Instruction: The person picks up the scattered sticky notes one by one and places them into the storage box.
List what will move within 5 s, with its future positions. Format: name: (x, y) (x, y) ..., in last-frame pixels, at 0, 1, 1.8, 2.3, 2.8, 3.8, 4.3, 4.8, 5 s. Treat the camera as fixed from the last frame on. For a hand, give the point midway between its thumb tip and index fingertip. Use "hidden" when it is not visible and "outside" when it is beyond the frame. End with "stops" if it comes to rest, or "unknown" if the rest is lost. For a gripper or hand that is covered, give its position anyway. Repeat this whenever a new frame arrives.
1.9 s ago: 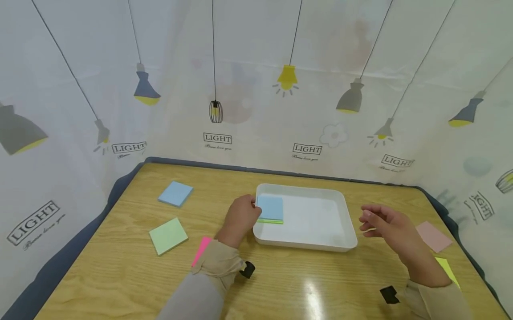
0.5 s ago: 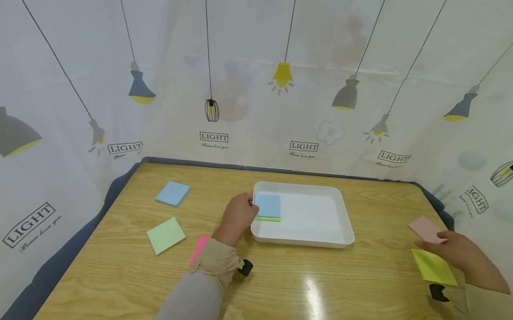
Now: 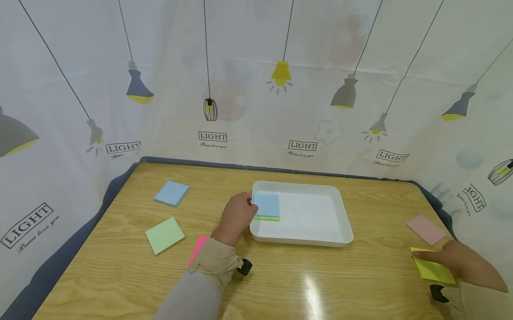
yellow sticky note pad: (433, 266) (430, 264) (430, 259) (427, 255) (402, 239) (344, 205) (313, 199) (287, 197) (280, 198)
right hand: (420, 249) (416, 251) (418, 243) (421, 233) (400, 224) (351, 197) (321, 189) (296, 186) (289, 188)

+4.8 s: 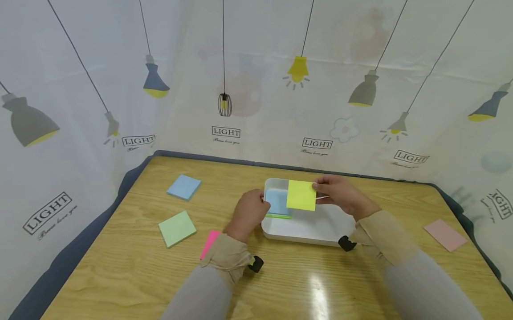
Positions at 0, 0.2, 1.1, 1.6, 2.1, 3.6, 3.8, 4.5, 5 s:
yellow sticky note pad: (301, 196) (294, 196) (282, 195) (278, 199) stops
right hand: (309, 185) (302, 186) (289, 184) (285, 189) (286, 190) (306, 193) (319, 193) (370, 198) (404, 203)

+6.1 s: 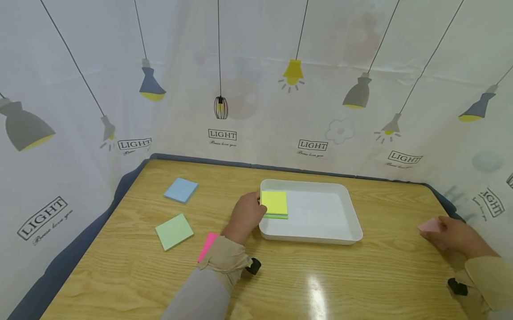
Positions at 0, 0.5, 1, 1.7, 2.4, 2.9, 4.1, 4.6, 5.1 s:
pale pink sticky note pad: (434, 228) (435, 234) (428, 231) (419, 228) (381, 200) (348, 187) (287, 192) (284, 196) (284, 200)

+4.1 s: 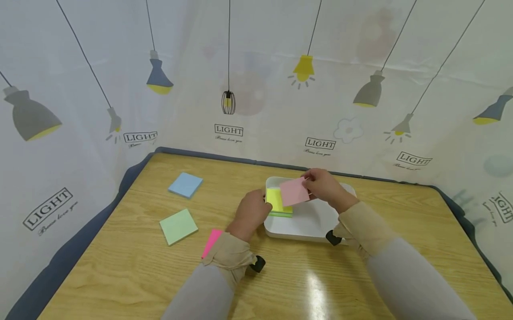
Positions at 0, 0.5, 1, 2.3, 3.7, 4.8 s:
pale pink sticky note pad: (295, 191) (291, 195) (290, 198) (306, 208) stops
right hand: (300, 180) (297, 184) (297, 188) (314, 197) (363, 194) (351, 208)

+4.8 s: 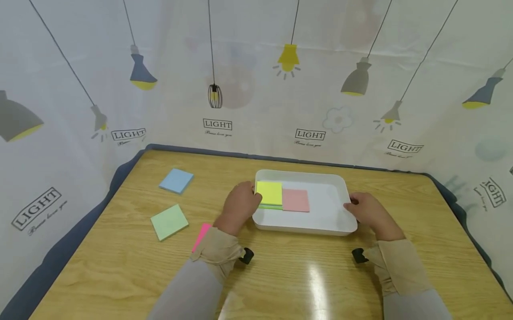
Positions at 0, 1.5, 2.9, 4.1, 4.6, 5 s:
hot pink sticky note pad: (202, 235) (218, 242) (227, 243) (298, 195) (299, 197) (295, 199)
left hand: (256, 195) (230, 238) (238, 232) (291, 183) (290, 187) (284, 188)

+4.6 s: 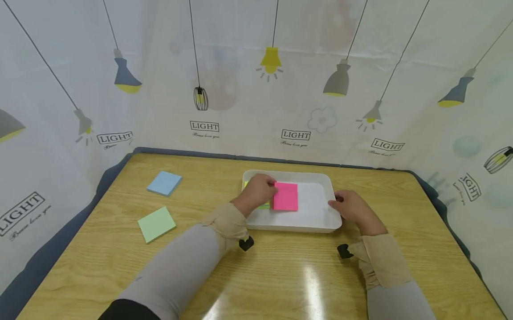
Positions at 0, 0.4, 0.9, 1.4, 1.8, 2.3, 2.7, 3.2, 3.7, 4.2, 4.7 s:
left hand: (277, 187) (271, 187) (271, 186) (266, 185) (255, 175) (219, 175) (181, 177) (172, 198) (171, 214) (171, 219) (171, 221)

